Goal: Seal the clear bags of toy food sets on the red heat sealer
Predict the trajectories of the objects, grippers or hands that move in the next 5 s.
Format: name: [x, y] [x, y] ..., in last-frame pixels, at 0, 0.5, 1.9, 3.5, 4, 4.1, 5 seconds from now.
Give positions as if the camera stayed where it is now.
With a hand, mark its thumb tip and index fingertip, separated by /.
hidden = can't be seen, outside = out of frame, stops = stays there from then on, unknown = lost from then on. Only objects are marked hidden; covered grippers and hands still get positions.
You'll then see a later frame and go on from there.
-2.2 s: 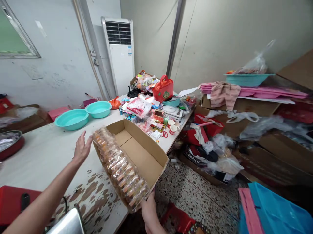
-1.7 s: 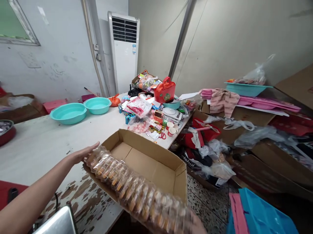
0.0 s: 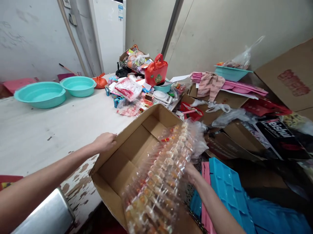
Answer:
shallow cardboard box: [142, 166] [125, 173] [96, 147] [107, 145] stops
row of bagged toy food sets: [161, 179] [150, 163] [113, 133] [116, 127] stops
left hand: [115, 142]/[113, 143] [82, 187]/[85, 189] [68, 167]/[70, 168] unknown
right hand: [175, 162]/[176, 161] [150, 145]/[150, 143] unknown

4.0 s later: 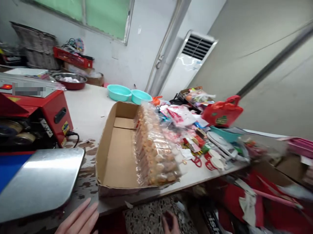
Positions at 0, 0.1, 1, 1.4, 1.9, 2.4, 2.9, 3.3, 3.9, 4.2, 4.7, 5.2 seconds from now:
clear bag of toy food: hidden hidden [175, 170] [171, 167] [129, 141] [72, 206] outside outside [13, 195] [18, 190] [17, 189] [10, 199]
right hand: [165, 211]/[167, 204] [178, 208]/[184, 200] [180, 174]/[190, 166] [192, 167]/[200, 159] [146, 176]/[153, 174] [149, 159]/[154, 147] [75, 190]/[82, 159] [70, 165]/[74, 153] [78, 156]/[73, 155] [59, 164]/[66, 163] [73, 148]/[78, 155] [66, 150]/[79, 157]

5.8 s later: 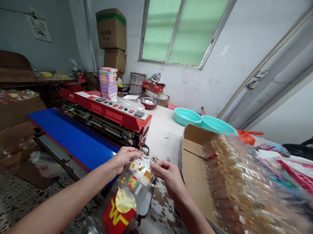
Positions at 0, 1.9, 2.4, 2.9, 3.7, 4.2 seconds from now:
clear bag of toy food: hidden outside [306, 233] [148, 199] [140, 204] [127, 191]
right hand: [151, 164]/[153, 168] outside outside [182, 173]/[185, 182] [161, 166]/[161, 167] [147, 155]/[150, 153]

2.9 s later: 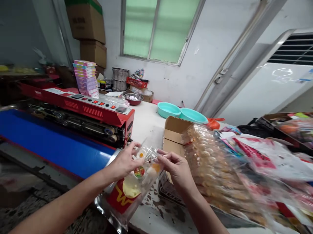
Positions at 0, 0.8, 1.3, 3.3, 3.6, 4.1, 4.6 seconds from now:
clear bag of toy food: [131, 185] [124, 192] [112, 184] hidden hidden hidden hidden
clear bag of toy food: hidden hidden hidden [238, 188] [165, 169] [122, 185] [113, 184]
left hand: [145, 160]/[143, 149] [132, 147]/[131, 149] [121, 141]/[118, 145] unknown
right hand: [159, 156]/[162, 164] [141, 154]/[142, 155] [130, 146]/[133, 145] [292, 179]/[299, 182] [192, 142]/[193, 143] [141, 149]/[144, 152] [130, 152]/[134, 153]

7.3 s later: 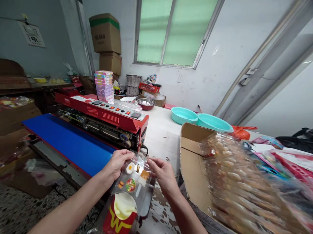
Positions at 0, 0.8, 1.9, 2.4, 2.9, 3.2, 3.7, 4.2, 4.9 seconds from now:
clear bag of toy food: [126, 197] [122, 180] hidden hidden hidden hidden hidden hidden hidden
clear bag of toy food: hidden hidden outside outside outside outside hidden [193, 219] [142, 201]
left hand: [136, 154]/[134, 154] [130, 150]/[127, 148] unknown
right hand: [147, 159]/[146, 160] [139, 149]/[142, 149] outside outside/[295, 230] outside outside unknown

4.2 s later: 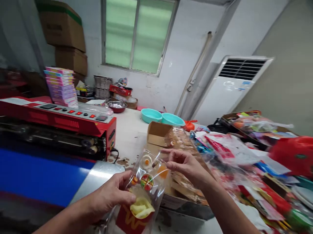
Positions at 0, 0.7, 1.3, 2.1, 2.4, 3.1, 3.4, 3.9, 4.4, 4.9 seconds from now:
clear bag of toy food: [142, 197] [102, 202] [86, 198] hidden hidden hidden hidden hidden hidden hidden
clear bag of toy food: hidden hidden hidden hidden [197, 190] [227, 196] [215, 198] [120, 202] [84, 208] [80, 204]
left hand: [138, 202]/[148, 179] [108, 158]/[110, 155] [96, 153]/[95, 154] unknown
right hand: [166, 161]/[171, 165] [120, 160]/[123, 162] [106, 156]/[114, 153] [114, 164]/[117, 162] [186, 213]/[192, 205] [255, 208]/[259, 211] [242, 164]/[242, 167] [150, 160]/[150, 166] [118, 175]/[119, 172] [113, 181]/[116, 180]

